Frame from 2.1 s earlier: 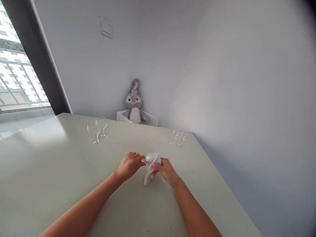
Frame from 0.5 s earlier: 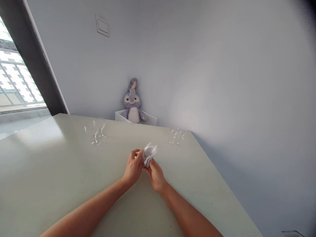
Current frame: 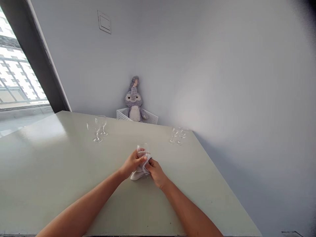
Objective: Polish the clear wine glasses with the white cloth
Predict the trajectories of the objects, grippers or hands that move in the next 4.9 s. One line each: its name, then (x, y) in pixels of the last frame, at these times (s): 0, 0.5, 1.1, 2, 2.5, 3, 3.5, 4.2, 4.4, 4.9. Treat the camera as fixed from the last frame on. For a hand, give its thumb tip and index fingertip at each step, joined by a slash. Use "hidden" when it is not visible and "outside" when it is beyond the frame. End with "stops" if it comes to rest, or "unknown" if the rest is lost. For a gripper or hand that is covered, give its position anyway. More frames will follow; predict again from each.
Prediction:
white cloth: (142, 169) (150, 155) (144, 171) (145, 178) (145, 178) (145, 178) (138, 174) (136, 174) (136, 172) (160, 170)
clear wine glass: (143, 155) (131, 148) (127, 140) (183, 141) (193, 138) (190, 137) stops
clear wine glass: (94, 131) (94, 131) (94, 131) (94, 131) (94, 131) (94, 131) (94, 131) (94, 132) (99, 134) (130, 144)
left hand: (146, 156)/(146, 149) (137, 147)/(137, 146) (129, 142)/(130, 141) (147, 163)/(147, 151) (145, 160)/(146, 154) (145, 161)/(148, 160) (125, 147)/(120, 143) (104, 130)/(90, 129) (109, 132)/(99, 129) (134, 147)/(128, 139)
right hand: (145, 163)/(142, 161) (149, 164)/(146, 159) (143, 165)/(142, 162) (177, 147)/(175, 149) (187, 145)/(188, 144) (187, 141)/(189, 140) (136, 187)/(137, 178) (135, 191)/(134, 177) (138, 183)/(136, 182) (167, 154)/(164, 156)

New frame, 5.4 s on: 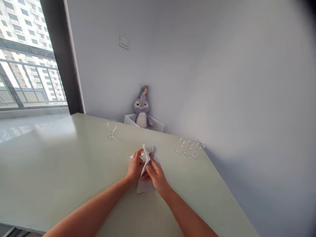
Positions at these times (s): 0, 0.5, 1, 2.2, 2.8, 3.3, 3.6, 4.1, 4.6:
white cloth: (147, 169) (158, 167) (150, 172) (152, 167) (153, 168) (155, 166) (162, 162) (173, 159) (154, 161)
clear wine glass: (140, 157) (158, 156) (151, 159) (151, 162) (151, 163) (153, 162) (160, 157) (155, 160) (152, 164)
left hand: (144, 162)/(144, 151) (146, 160)/(148, 154) (145, 156)/(146, 155) (147, 157)/(150, 157) (147, 157)/(149, 158) (149, 157)/(151, 158) (149, 162)/(150, 159) (149, 167)/(147, 172) (153, 172)/(150, 175)
right hand: (150, 164)/(147, 157) (165, 158)/(163, 162) (153, 169)/(150, 167) (149, 172)/(148, 166) (150, 171)/(150, 166) (151, 171)/(150, 166) (158, 166)/(158, 167) (180, 164)/(175, 160) (157, 162)/(157, 166)

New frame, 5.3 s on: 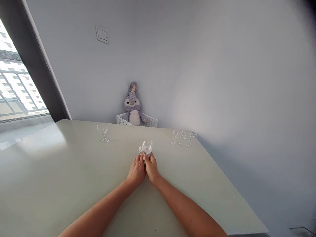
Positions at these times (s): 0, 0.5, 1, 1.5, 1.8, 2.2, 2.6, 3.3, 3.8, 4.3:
white cloth: (145, 152) (143, 160) (139, 153) (139, 176) (139, 176) (139, 176) (139, 176) (133, 173) (148, 164) (154, 169)
clear wine glass: (147, 149) (138, 155) (120, 149) (135, 151) (167, 145) (180, 140) (179, 139) (177, 141) stops
clear wine glass: (103, 132) (103, 132) (103, 132) (103, 132) (103, 132) (103, 132) (103, 132) (103, 132) (103, 132) (118, 131)
left hand: (145, 163)/(148, 159) (141, 152)/(141, 150) (124, 145)/(125, 147) (142, 155)/(137, 145) (141, 154)/(138, 146) (134, 149)/(133, 148) (134, 150)/(133, 148) (128, 150)/(127, 149) (95, 136)/(103, 134) (114, 130)/(116, 128)
right hand: (145, 155)/(144, 152) (144, 156)/(143, 157) (136, 167)/(135, 155) (141, 160)/(140, 159) (162, 151)/(161, 151) (177, 147)/(175, 149) (176, 147)/(176, 149) (135, 169)/(139, 170) (159, 153)/(156, 153) (160, 153)/(161, 153)

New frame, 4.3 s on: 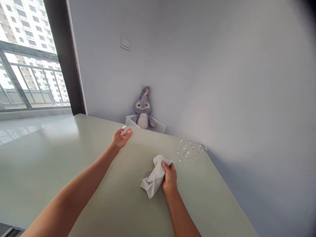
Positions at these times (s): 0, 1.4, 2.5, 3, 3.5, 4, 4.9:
white cloth: (155, 176) (147, 169) (150, 172) (156, 172) (162, 174) (167, 154) (164, 165)
clear wine glass: (125, 131) (148, 162) (151, 165) (156, 165) (158, 167) (149, 160) (156, 164)
left hand: (122, 129)/(124, 128) (147, 155)/(151, 153) (149, 157)/(151, 153) (151, 165)/(152, 160) (152, 170)/(154, 166) (146, 163)/(145, 164) (151, 165)/(153, 156)
right hand: (164, 161)/(165, 161) (151, 170)/(149, 167) (149, 173)/(151, 164) (158, 167)/(156, 163) (164, 174)/(161, 170) (161, 168)/(159, 160) (168, 163)/(166, 158)

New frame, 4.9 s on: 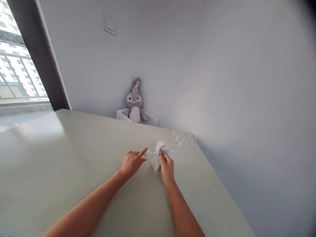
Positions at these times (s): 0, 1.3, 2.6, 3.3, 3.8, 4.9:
white cloth: (158, 157) (164, 152) (161, 156) (141, 181) (145, 184) (145, 184)
clear wine glass: (151, 156) (143, 146) (135, 146) (132, 146) (151, 162) (184, 144)
left hand: (146, 158)/(146, 149) (143, 153)/(144, 151) (136, 143)/(132, 140) (141, 152)/(131, 140) (154, 177)/(147, 150) (148, 162)/(151, 158)
right hand: (162, 154)/(159, 149) (172, 152)/(167, 149) (158, 157)/(157, 153) (147, 166)/(146, 170) (152, 164)/(150, 165) (182, 150)/(182, 150)

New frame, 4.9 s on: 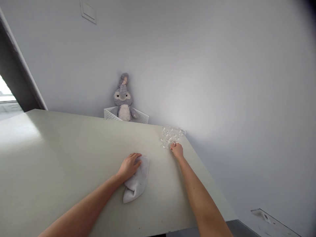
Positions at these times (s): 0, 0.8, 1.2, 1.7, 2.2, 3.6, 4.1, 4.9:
white cloth: (137, 180) (144, 176) (142, 164) (145, 154) (74, 136) (175, 187) (175, 182) (170, 182)
clear wine glass: (166, 139) (166, 139) (166, 139) (166, 139) (166, 139) (166, 139) (166, 139) (157, 143)
left hand: (139, 161)/(142, 156) (134, 153)/(132, 146) (116, 145)/(113, 141) (154, 165)/(154, 156) (92, 139)/(87, 135) (158, 205)/(164, 194) (154, 175)/(150, 170) (137, 158)/(139, 160)
right hand: (173, 146)/(173, 146) (152, 157)/(150, 160) (153, 185)/(144, 174) (165, 161)/(162, 161) (165, 162)/(163, 162) (175, 171)/(177, 175) (175, 172)/(174, 173) (159, 149)/(158, 145)

